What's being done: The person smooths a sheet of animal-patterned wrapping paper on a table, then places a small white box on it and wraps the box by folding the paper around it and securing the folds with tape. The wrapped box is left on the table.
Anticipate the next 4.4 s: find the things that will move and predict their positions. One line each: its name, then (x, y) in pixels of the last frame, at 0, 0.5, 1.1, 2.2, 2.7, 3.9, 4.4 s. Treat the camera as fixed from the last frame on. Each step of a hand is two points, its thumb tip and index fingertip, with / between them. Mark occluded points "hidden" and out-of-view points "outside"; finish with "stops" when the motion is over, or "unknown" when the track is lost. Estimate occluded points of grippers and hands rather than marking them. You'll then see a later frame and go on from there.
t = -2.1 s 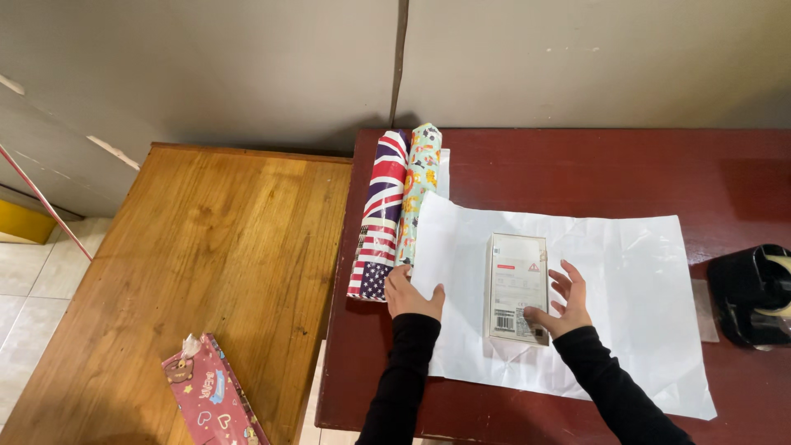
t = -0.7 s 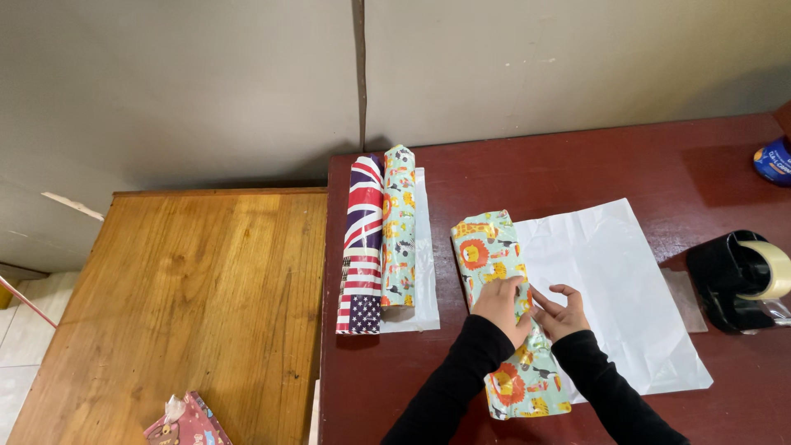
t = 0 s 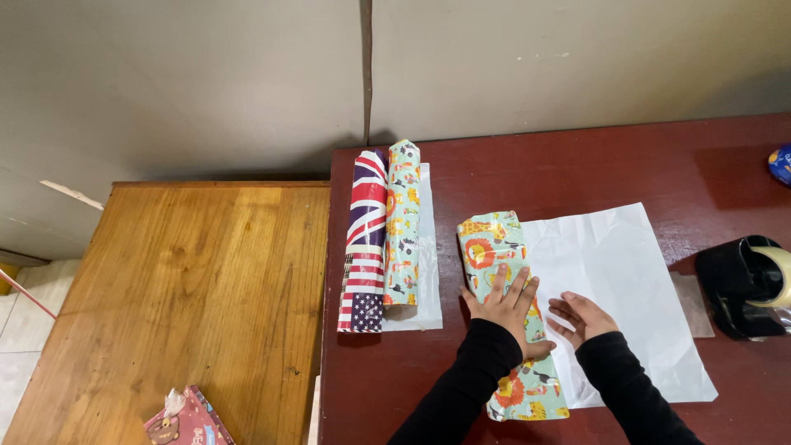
left hand: (550, 352)/(531, 279) (549, 355)/(531, 280) (551, 354)/(531, 278) (552, 354)/(531, 278) (551, 355)/(531, 277) (536, 328)/(523, 276) (524, 321)/(521, 277)
right hand: (572, 295)/(563, 297) (548, 305)/(545, 310) (546, 306)/(548, 302) (542, 319)/(544, 313) (539, 308)/(540, 315) (535, 309)/(537, 307) (532, 311)/(535, 294)

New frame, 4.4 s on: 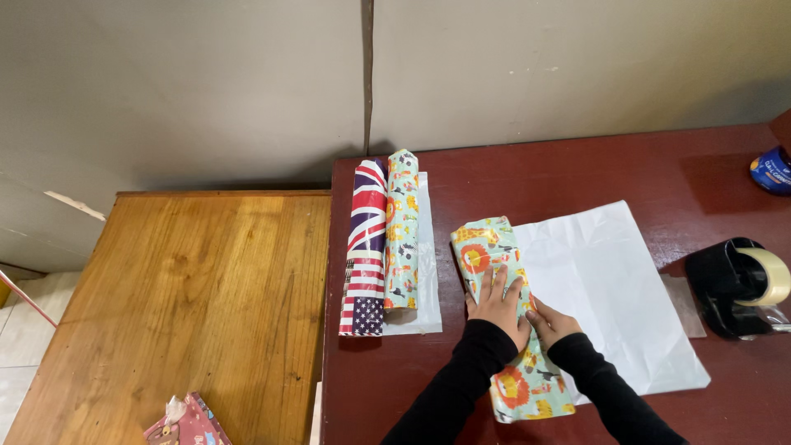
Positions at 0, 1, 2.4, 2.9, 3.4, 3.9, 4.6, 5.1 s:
animal-patterned wrapping paper sheet: (562, 308) (556, 298) (563, 301) (573, 303) (577, 304) (575, 304) (575, 303) (583, 305)
left hand: (522, 322)/(519, 279) (451, 227)/(446, 235) (535, 351)/(475, 315) (525, 339)/(487, 306) (528, 329)/(493, 306) (559, 336)/(534, 301) (561, 334)/(511, 293) (563, 335)/(512, 294)
right hand: (530, 313)/(532, 297) (532, 309)/(536, 291) (533, 311)/(534, 303) (540, 306)/(547, 296) (549, 313)/(553, 304) (565, 313)/(557, 312) (563, 312)/(560, 312) (575, 295)/(560, 291)

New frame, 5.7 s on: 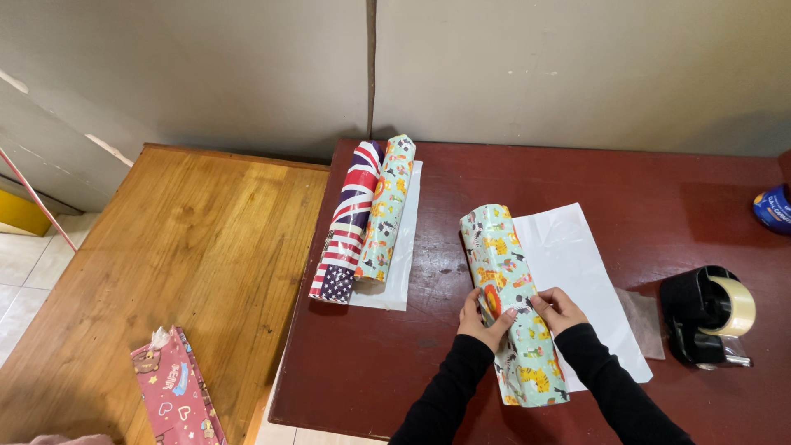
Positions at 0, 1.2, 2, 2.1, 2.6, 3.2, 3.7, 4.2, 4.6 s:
animal-patterned wrapping paper sheet: (538, 302) (531, 299) (518, 299) (519, 299) (518, 299) (513, 296) stops
left hand: (514, 315)/(474, 290) (530, 328)/(489, 272) (522, 324)/(481, 270) (522, 322)/(497, 266) (536, 319)/(519, 270) (535, 310)/(508, 262) (535, 316)/(509, 260) (516, 297)/(480, 265) (529, 299)/(494, 256)
right hand: (533, 299)/(535, 302) (542, 303)/(547, 316) (537, 302)/(536, 300) (554, 299)/(560, 292) (552, 304)/(560, 295) (539, 301)/(539, 282) (534, 306)/(535, 281) (532, 315)/(543, 280) (534, 318)/(534, 289)

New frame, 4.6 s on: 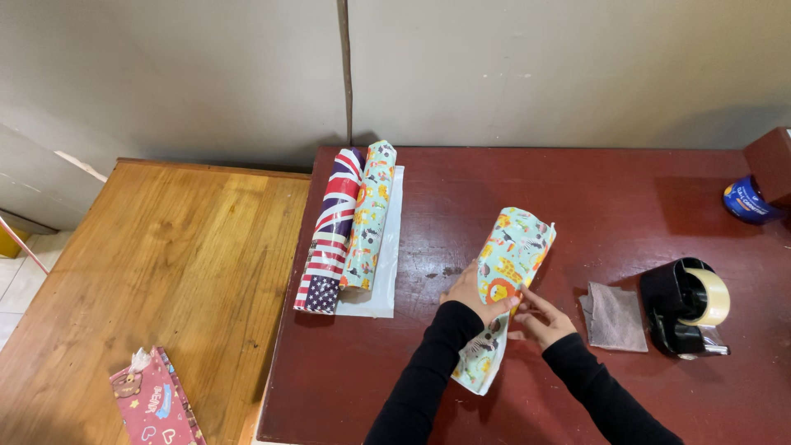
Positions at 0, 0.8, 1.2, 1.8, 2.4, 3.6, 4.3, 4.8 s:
left hand: (517, 302)/(482, 260) (490, 337)/(483, 292) (440, 333)/(433, 326) (416, 313)/(390, 293) (417, 298)/(393, 273) (487, 301)/(490, 273) (484, 308)/(481, 281) (483, 305)/(482, 277)
right hand: (523, 319)/(522, 290) (489, 319)/(497, 297) (483, 313)/(497, 297) (478, 316)/(492, 299) (475, 308)/(493, 303) (573, 305)/(580, 313) (576, 298)/(585, 303) (507, 303)/(507, 278)

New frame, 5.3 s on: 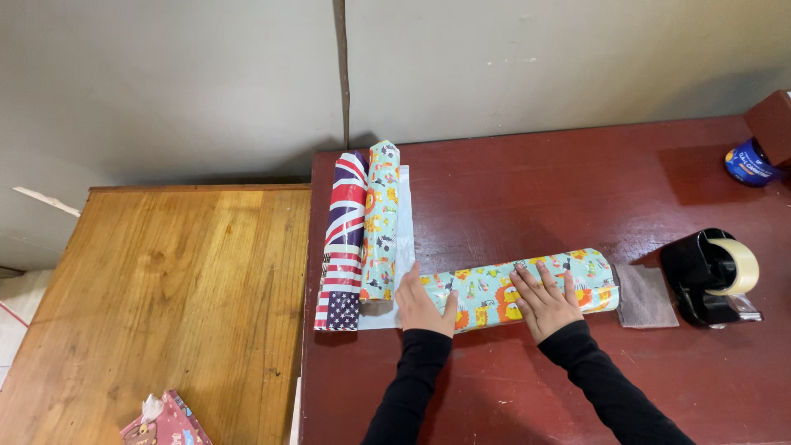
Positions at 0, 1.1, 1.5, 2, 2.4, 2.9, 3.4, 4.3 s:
animal-patterned wrapping paper sheet: (517, 293) (517, 293) (517, 290) (509, 294) (498, 300) (489, 306) stops
left hand: (454, 293)/(415, 265) (435, 292)/(433, 278) (442, 291)/(430, 279) (516, 327)/(513, 312) (595, 317)/(582, 296) (740, 333)/(764, 252) (727, 326)/(762, 256) (731, 315)/(770, 265)
right hand: (521, 301)/(515, 272) (521, 297)/(516, 270) (522, 293)/(517, 270) (545, 286)/(540, 271) (732, 293)/(742, 291) (721, 307)/(713, 306) (732, 300)/(723, 300) (726, 325)/(714, 322)

